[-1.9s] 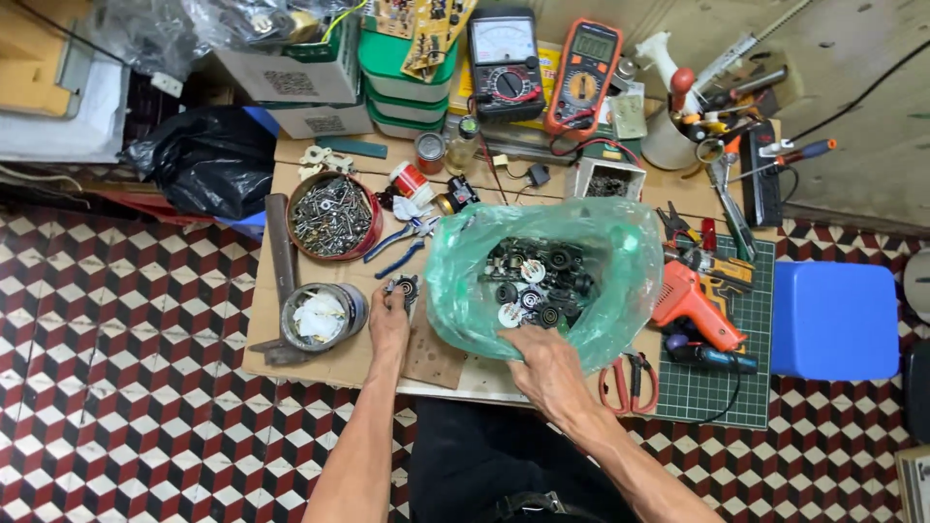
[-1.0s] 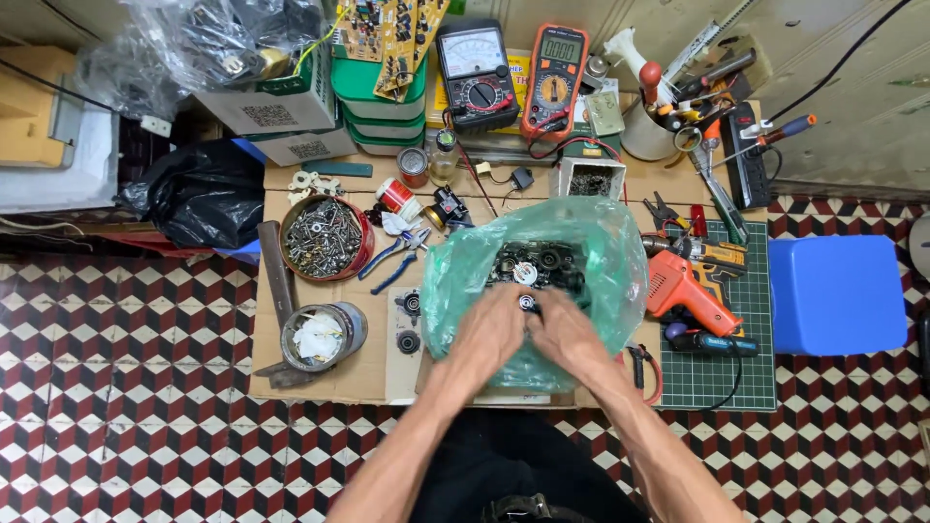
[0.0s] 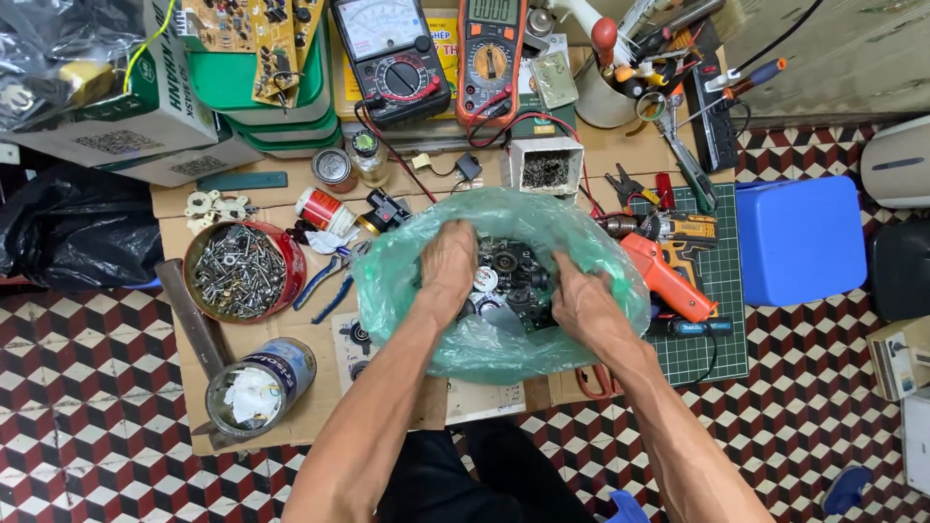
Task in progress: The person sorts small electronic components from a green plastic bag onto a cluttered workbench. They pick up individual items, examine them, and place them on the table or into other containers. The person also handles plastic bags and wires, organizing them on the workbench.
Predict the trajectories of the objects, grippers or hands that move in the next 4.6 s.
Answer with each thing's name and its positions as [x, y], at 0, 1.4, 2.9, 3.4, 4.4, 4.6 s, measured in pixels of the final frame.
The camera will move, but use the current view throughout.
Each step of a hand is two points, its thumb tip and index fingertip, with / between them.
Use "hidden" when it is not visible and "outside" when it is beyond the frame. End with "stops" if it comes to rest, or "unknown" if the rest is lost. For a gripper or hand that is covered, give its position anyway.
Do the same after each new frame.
green plastic bag of parts: [501, 283] [511, 336] [517, 339] [497, 363] [486, 366] [486, 366]
black and grey timer mechanism: hidden [523, 427] [474, 369] [474, 432] [457, 398] [453, 399]
black and grey timer mechanism: hidden hidden hidden hidden [502, 350] [520, 369]
left hand: [471, 243]/[467, 237] [508, 443]/[525, 394] [483, 389]/[457, 346] [474, 444]/[462, 408] [468, 413]/[448, 368] [473, 417]/[450, 373]
right hand: [563, 291]/[558, 251] [571, 347]/[568, 346] [582, 375]/[580, 358] [536, 384]/[536, 364] [496, 372]/[510, 331] [543, 365]/[516, 364]

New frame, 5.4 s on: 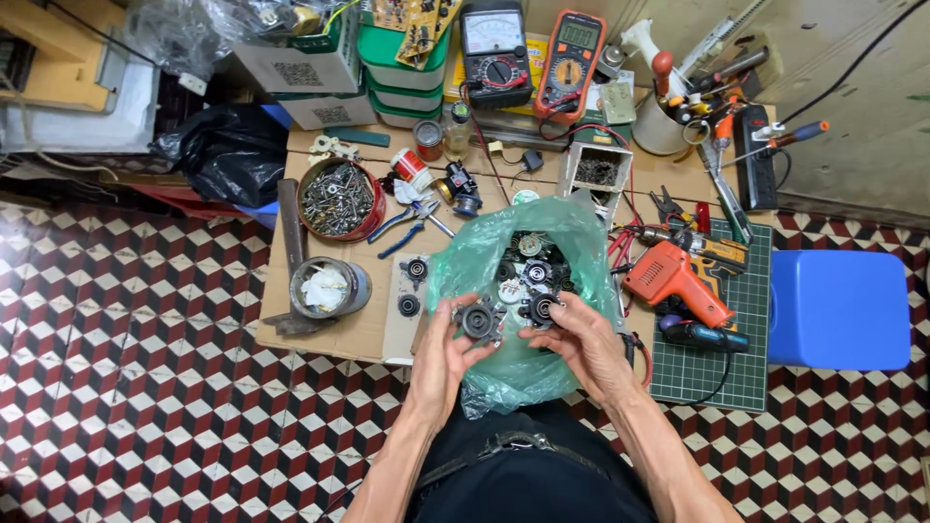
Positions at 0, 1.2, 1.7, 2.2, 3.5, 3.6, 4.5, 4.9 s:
green plastic bag of parts: [520, 298] [520, 298] [520, 298] [520, 298] [506, 289] [508, 293] [553, 273] [332, 263]
black and grey timer mechanism: [478, 321] [417, 343] [429, 346] [409, 331] [398, 274] [402, 277] [391, 281] [391, 281]
black and grey timer mechanism: [542, 308] [509, 321] [513, 317] [491, 309] hidden hidden hidden hidden
left hand: [442, 304]/[476, 298] [403, 315]/[436, 312] [414, 321]/[449, 297] [396, 307]/[425, 280] [413, 284]/[385, 240] [415, 287]/[384, 242] [523, 270]/[498, 186] [311, 252]/[322, 240]
right hand: [554, 307]/[538, 296] [526, 318]/[498, 301] [527, 328]/[500, 325] [494, 316]/[465, 308] [518, 334]/[552, 315] [531, 321]/[586, 300] [611, 257]/[585, 235] [329, 242]/[297, 181]

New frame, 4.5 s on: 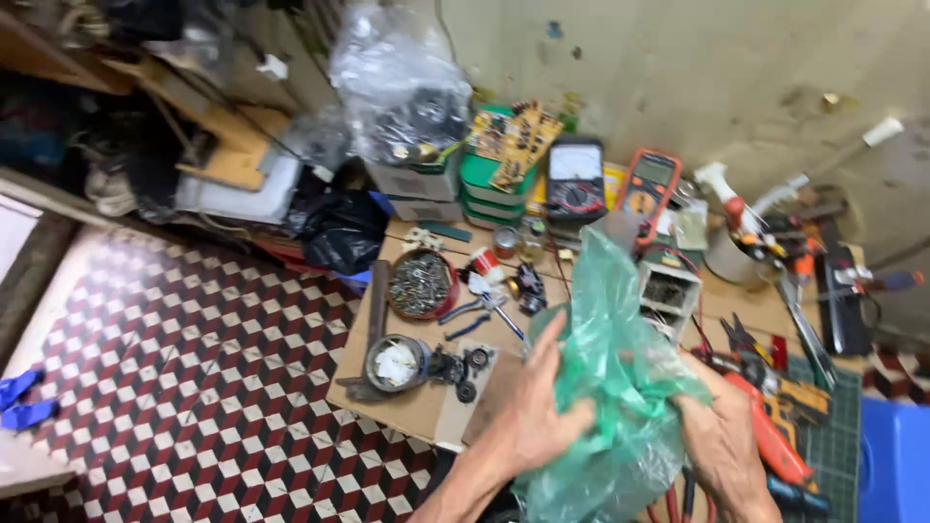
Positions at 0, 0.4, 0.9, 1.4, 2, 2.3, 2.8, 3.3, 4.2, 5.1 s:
green plastic bag of parts: [610, 392] [414, 352] [252, 294] [332, 226] [356, 189] [329, 187] stops
large clear bag of black parts: [400, 87] [400, 87] [400, 87] [400, 87] [400, 87] [400, 87] [361, 26] [457, 122] [504, 285] [587, 331]
small clear bag of black and yellow parts: hidden hidden hidden hidden hidden hidden hidden hidden [462, 295] [487, 298]
left hand: [586, 392]/[569, 310] [400, 343]/[410, 333] [238, 304]/[241, 287] [310, 223]/[319, 220] [348, 194]/[336, 192] [391, 99]/[331, 20] outside [363, 16]/[387, 19] [515, 316]/[514, 300] [467, 281]/[458, 260]
right hand: [669, 387]/[644, 361] [428, 350]/[409, 294] [341, 302]/[348, 296] [361, 341]/[366, 331] [402, 366]/[408, 353] [393, 339]/[404, 322] [412, 301]/[418, 296] [466, 217]/[456, 208] [496, 315]/[544, 275] [610, 356]/[608, 351]

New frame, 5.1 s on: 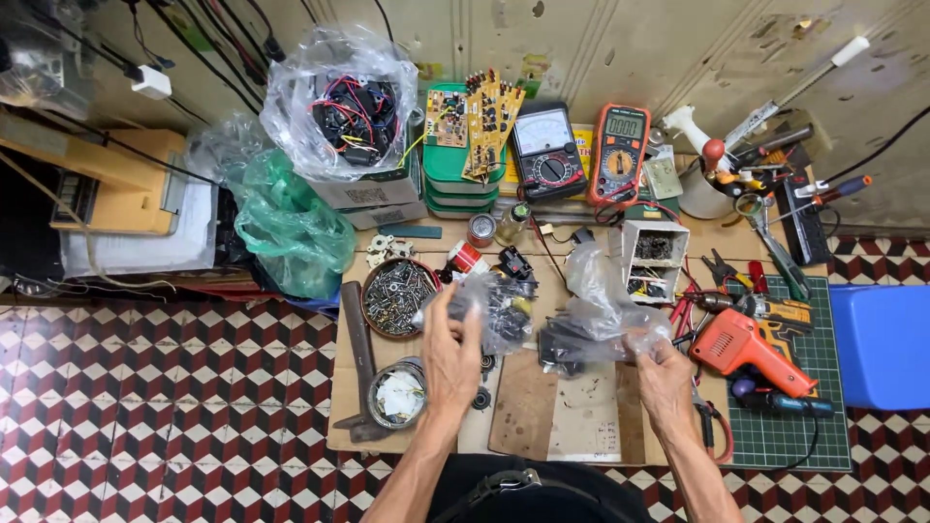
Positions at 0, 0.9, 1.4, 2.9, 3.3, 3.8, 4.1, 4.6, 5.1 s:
large clear bag of black parts: [599, 317] [558, 269] [558, 269] [588, 256] [496, 275] [248, 65] [328, 94] [358, 88] [358, 88]
small clear bag of black and yellow parts: [490, 311] [466, 316] [496, 308] [449, 305] [449, 305] [449, 305] [449, 305] [477, 298] [520, 275]
small black module with wire: [583, 237] [583, 237] [583, 237] [583, 237] [583, 237] [583, 237] [583, 237] [596, 223] [631, 295]
left hand: [475, 311]/[454, 283] [406, 341]/[400, 338] [451, 343]/[440, 312] [521, 263]/[509, 232] [486, 289]/[512, 279] [212, 64]/[258, 70] [351, 106]/[342, 108] [475, 320]/[439, 276] [540, 305]/[554, 284]
right hand: [631, 341]/[625, 334] [530, 298]/[527, 284] [570, 300]/[567, 288] [678, 301]/[647, 276] [541, 278]/[521, 272] [523, 335]/[518, 310] [594, 335]/[595, 318] [586, 248]/[581, 222] [638, 294]/[635, 288]

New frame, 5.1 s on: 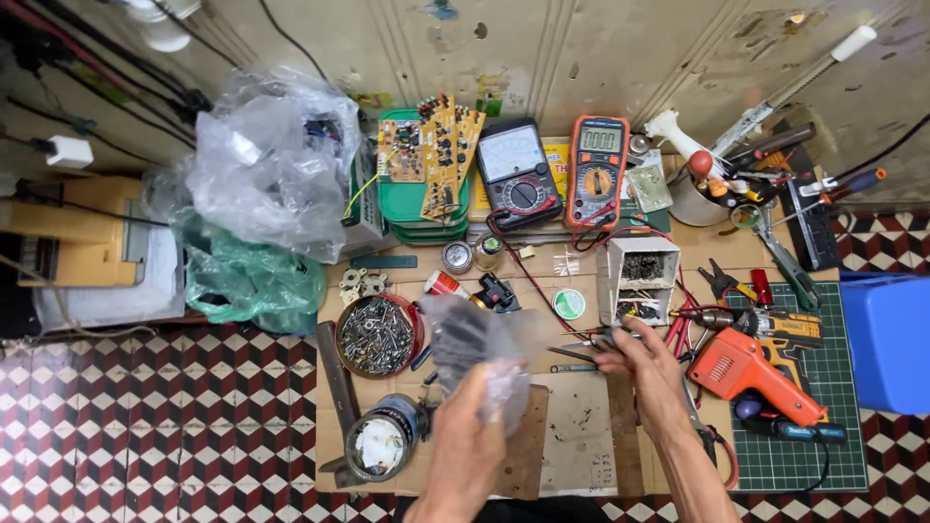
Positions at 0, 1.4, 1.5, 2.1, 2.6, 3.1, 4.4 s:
large clear bag of black parts: [269, 174] [222, 189] [203, 186] [222, 190] [223, 183] [198, 185] [311, 376]
small black module with wire: [610, 338] [143, 203] [170, 196] [275, 189] hidden hidden hidden
left hand: [499, 391]/[514, 363] [138, 196]/[169, 192] [106, 183]/[149, 196] [45, 217]/[109, 220] [44, 223]/[111, 223] outside/[67, 169] [353, 433]/[310, 353]
right hand: [618, 335]/[617, 322] [212, 173]/[205, 157] [186, 179]/[207, 162] [279, 195]/[291, 170] [296, 180]/[297, 96] [323, 199]/[344, 94] [369, 407]/[396, 366]

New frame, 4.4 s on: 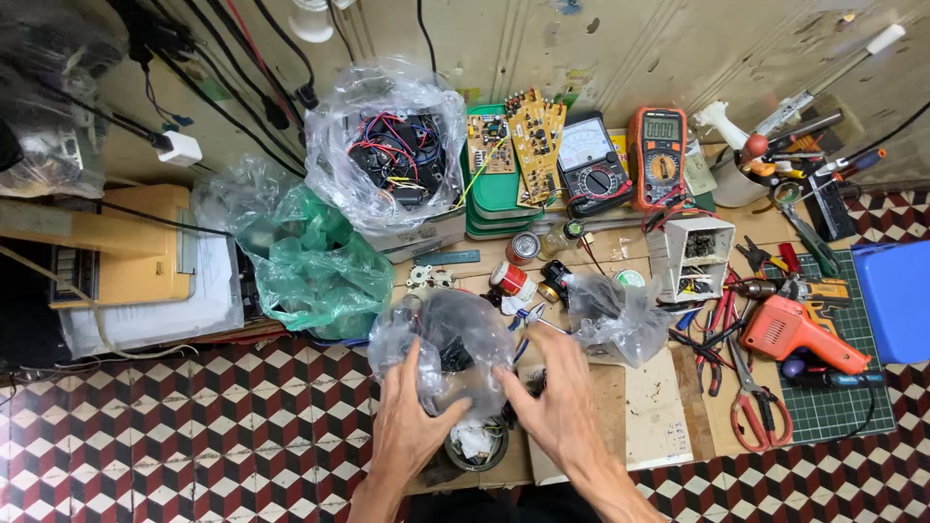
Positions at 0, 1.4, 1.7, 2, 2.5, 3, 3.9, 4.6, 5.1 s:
large clear bag of black parts: [443, 349] hidden hidden [445, 368] [465, 361] stops
black and white rotary switch: hidden [452, 256] [462, 253] [545, 268] [557, 278] [548, 362] [641, 440] [654, 446] [661, 406]
bunch of cream plastic gears: [429, 278] [429, 278] [429, 278] [429, 278] [429, 278] [421, 269] [413, 267] [384, 296] [648, 426]
right hand: [497, 376]/[518, 335] [448, 265]/[459, 249] [451, 263]/[462, 248] [540, 256]/[529, 251] [577, 267]/[551, 263] [573, 355]/[546, 339] [669, 435]/[628, 411] [678, 444]/[653, 421] [639, 392]/[614, 393]

